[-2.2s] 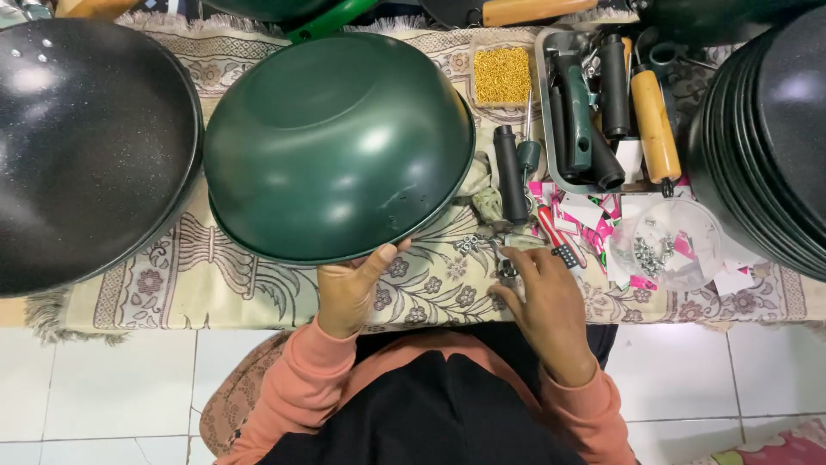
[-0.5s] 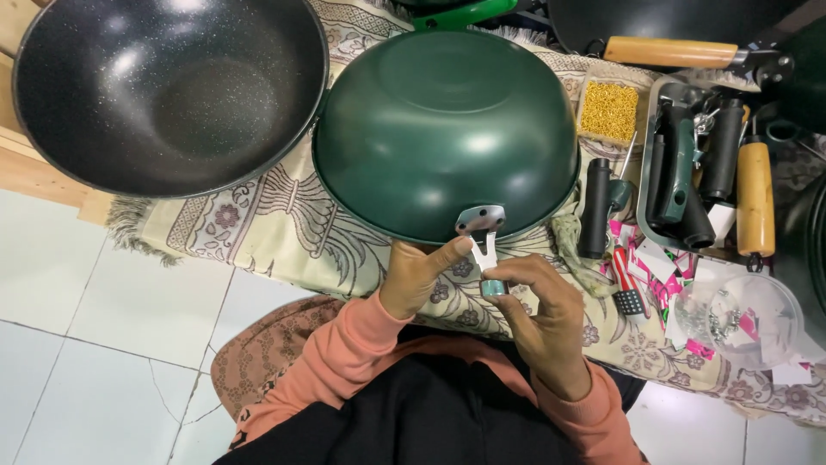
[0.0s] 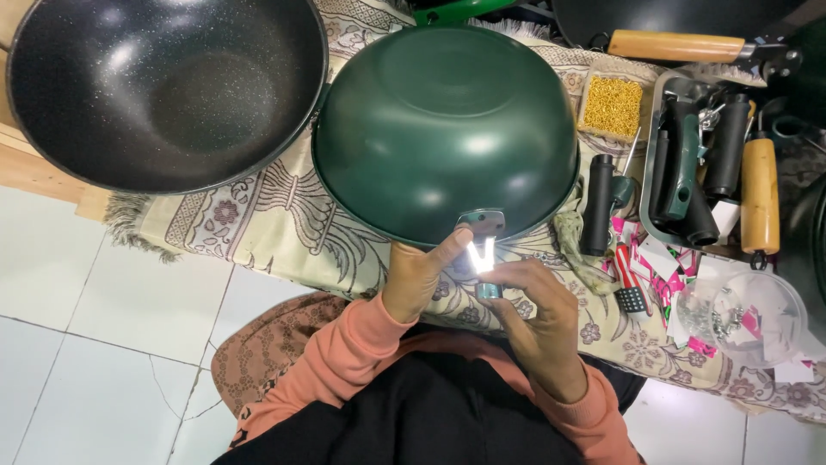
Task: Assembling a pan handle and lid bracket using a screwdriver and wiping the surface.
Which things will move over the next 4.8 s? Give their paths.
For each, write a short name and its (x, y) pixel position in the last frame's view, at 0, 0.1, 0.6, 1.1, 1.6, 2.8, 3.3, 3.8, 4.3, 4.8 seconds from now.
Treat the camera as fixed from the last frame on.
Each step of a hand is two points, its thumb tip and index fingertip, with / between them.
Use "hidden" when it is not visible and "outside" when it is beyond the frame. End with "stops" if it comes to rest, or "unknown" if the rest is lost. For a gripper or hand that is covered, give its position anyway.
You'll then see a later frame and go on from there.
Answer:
shiny metal handle bracket: (483, 248) (483, 249) (480, 255) (472, 260) (476, 261) (467, 258) (469, 259) (469, 258) (467, 254) (470, 263)
left hand: (489, 233)/(472, 191) (487, 235)/(472, 197) (466, 236)/(444, 190) (462, 239)/(447, 192) (470, 247)/(461, 209) (460, 233)/(451, 205) (465, 235)/(450, 200) (468, 235)/(449, 199) (464, 233)/(443, 192) (466, 240)/(444, 194)
right hand: (477, 293)/(481, 274) (478, 293)/(479, 274) (518, 257)/(519, 229) (491, 241)/(488, 228) (486, 231)/(481, 227) (499, 234)/(491, 233) (502, 237)/(492, 236) (505, 240)/(493, 243) (566, 237)/(560, 228) (553, 267)/(549, 258)

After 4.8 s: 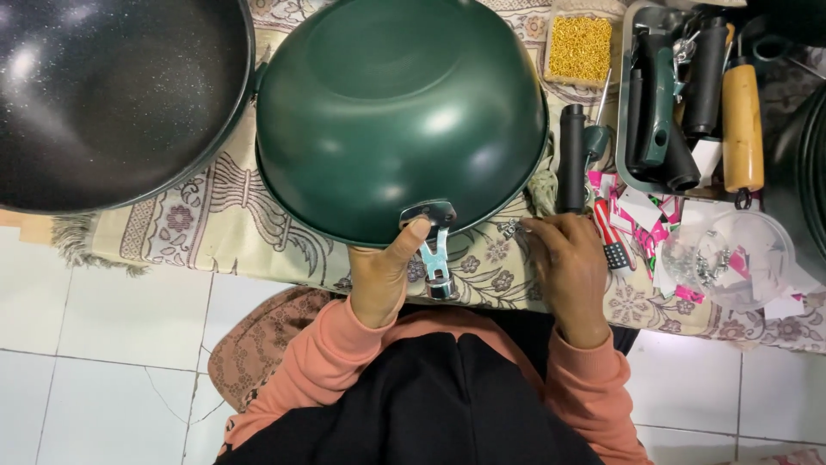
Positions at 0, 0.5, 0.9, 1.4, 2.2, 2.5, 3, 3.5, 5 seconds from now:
dark green wok pan: (401, 119) (389, 119) (384, 124) (392, 121) (394, 123) (396, 124) (398, 128) (401, 129) (383, 126)
shiny metal handle bracket: (434, 245) (423, 249) (422, 252) (418, 255) (426, 256) (431, 255) (434, 255) (439, 253) (430, 255)
left hand: (426, 221)/(396, 173) (421, 223)/(390, 180) (414, 225)/(383, 177) (411, 227)/(382, 185) (427, 233)/(412, 199) (419, 224)/(408, 193) (431, 235)/(417, 200) (433, 231)/(416, 195) (424, 228)/(407, 185)
right hand: (532, 233)/(527, 224) (524, 235)/(526, 229) (460, 222)/(463, 218) (437, 215)/(438, 196) (464, 238)/(457, 216) (460, 237)/(455, 219) (454, 240)/(453, 228) (531, 226)/(527, 217) (444, 229)/(442, 231)

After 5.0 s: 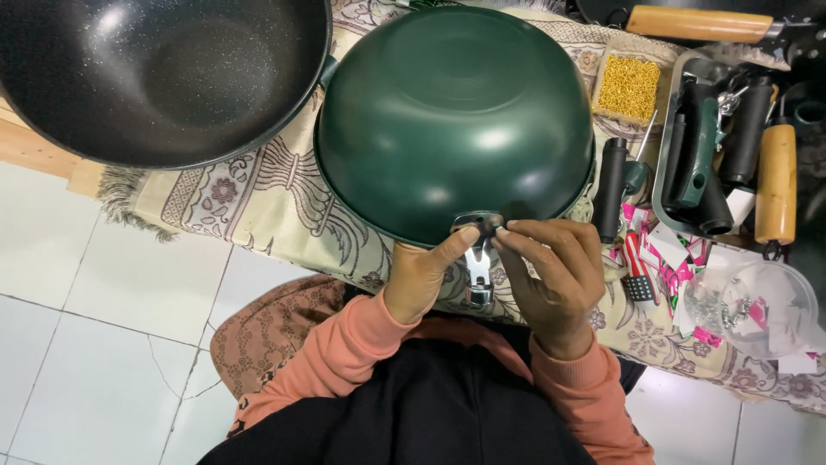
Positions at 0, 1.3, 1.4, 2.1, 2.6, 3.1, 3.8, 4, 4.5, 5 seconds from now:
left hand: (478, 229)/(465, 186) (482, 229)/(476, 200) (489, 232)/(482, 197) (472, 227)/(460, 185) (478, 231)/(468, 188) (481, 233)/(472, 195) (481, 233)/(473, 194) (474, 227)/(463, 186) (479, 231)/(468, 190) (483, 233)/(474, 193)
right hand: (500, 231)/(499, 232) (488, 227)/(498, 216) (486, 232)/(500, 218) (498, 232)/(506, 220) (502, 232)/(496, 225) stops

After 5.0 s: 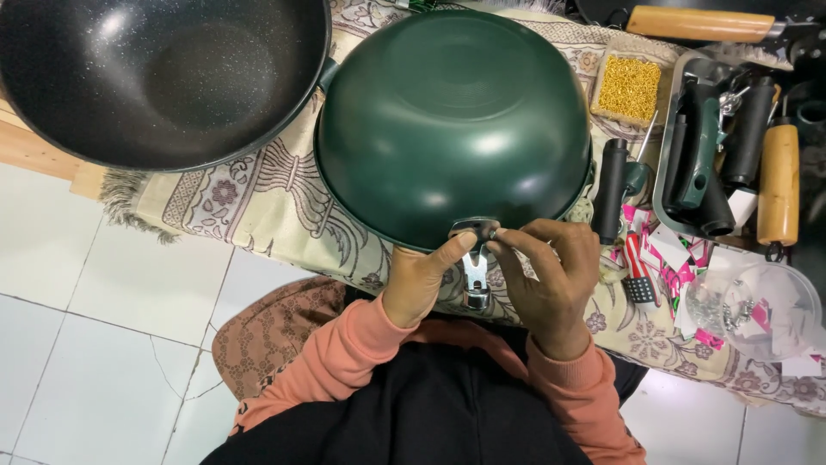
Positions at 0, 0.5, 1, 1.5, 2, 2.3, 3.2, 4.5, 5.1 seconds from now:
shiny metal handle bracket: (476, 260) (479, 260) (483, 258) (482, 258) (484, 257) (490, 248) (504, 248) (497, 254) (498, 254)
small metal nut: (492, 235) (494, 234) (500, 231) (499, 232) (500, 232) (508, 221) (522, 219) (513, 227) (514, 227)
left hand: (482, 235)/(474, 195) (467, 230)/(458, 194) (458, 241)/(453, 209) (457, 232)/(446, 193) (461, 232)/(445, 188) (462, 225)/(447, 183) (470, 215)/(458, 173) (474, 229)/(472, 198) (473, 232)/(470, 203)
right hand: (495, 232)/(499, 227) (498, 232)/(499, 229) (502, 231)/(509, 224) (502, 229)/(506, 225) (504, 230)/(510, 226) (584, 225)/(588, 222) (533, 246)/(540, 249) (487, 277)/(493, 259) (481, 232)/(488, 214)

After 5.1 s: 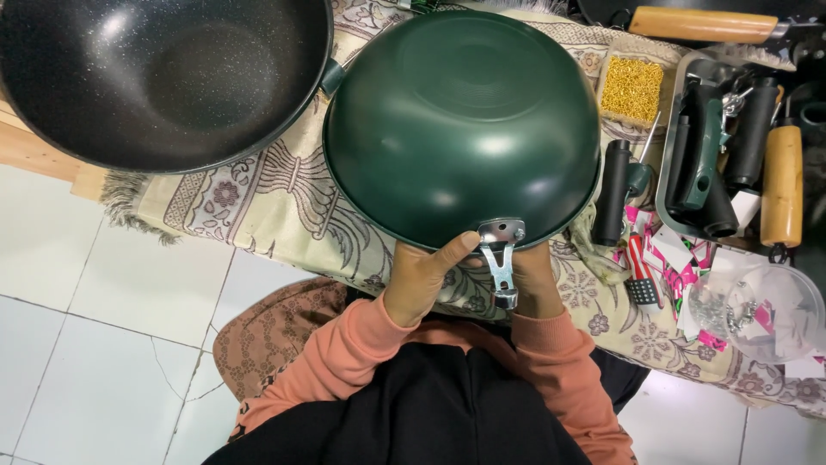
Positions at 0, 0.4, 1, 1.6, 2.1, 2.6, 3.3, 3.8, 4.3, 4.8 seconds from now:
small metal nut: hidden hidden hidden hidden hidden (489, 239) (482, 241) (480, 245) (475, 247) (474, 248)
left hand: (477, 237)/(474, 208) (477, 240)/(472, 215) (484, 231)/(479, 202) (486, 227)/(478, 190) (480, 230)/(468, 186) (479, 239)/(467, 193) (478, 246)/(468, 202) (480, 243)/(469, 200) (470, 238)/(462, 193) (465, 235)/(461, 200)
right hand: (484, 236)/(492, 218) (487, 241)/(495, 226) (572, 243)/(570, 237) (556, 253)/(549, 247) (558, 252)/(564, 251) (493, 236)/(495, 239) (482, 243)/(480, 252) (477, 242)/(482, 239) (480, 244)/(481, 243) (470, 246)/(477, 243)

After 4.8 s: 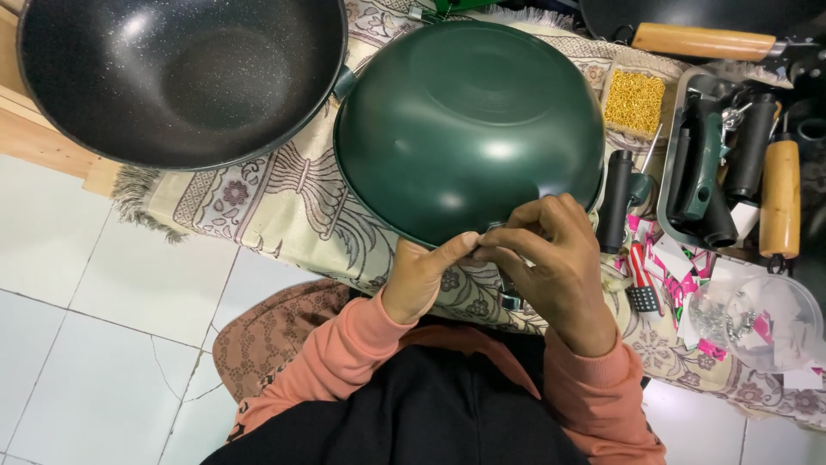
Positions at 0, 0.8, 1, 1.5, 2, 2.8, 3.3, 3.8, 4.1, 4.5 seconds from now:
shiny metal handle bracket: (508, 267) (505, 266) (504, 267) (504, 266) (502, 267) (500, 267) (499, 266) (498, 266) (494, 260) (482, 260)
small metal nut: (481, 244) (488, 242) (487, 241) (487, 241) (484, 243) (481, 242) (478, 242) (478, 241) (478, 237) (464, 233)
left hand: (472, 232)/(469, 198) (467, 228)/(462, 191) (469, 232)/(464, 196) (466, 231)/(463, 192) (470, 243)/(469, 205) (464, 237)/(466, 206) (462, 236)/(464, 205) (461, 232)/(466, 208) (456, 230)/(462, 205) (438, 223)/(447, 203)
right hand: (477, 243)/(484, 239) (492, 248)/(492, 233) (491, 236)/(486, 239) (486, 242)/(499, 235) (485, 241)/(484, 234) (481, 240)/(481, 236) (478, 236)/(479, 239) (474, 240)/(480, 236) (505, 229)/(505, 225) (588, 238)/(588, 233)

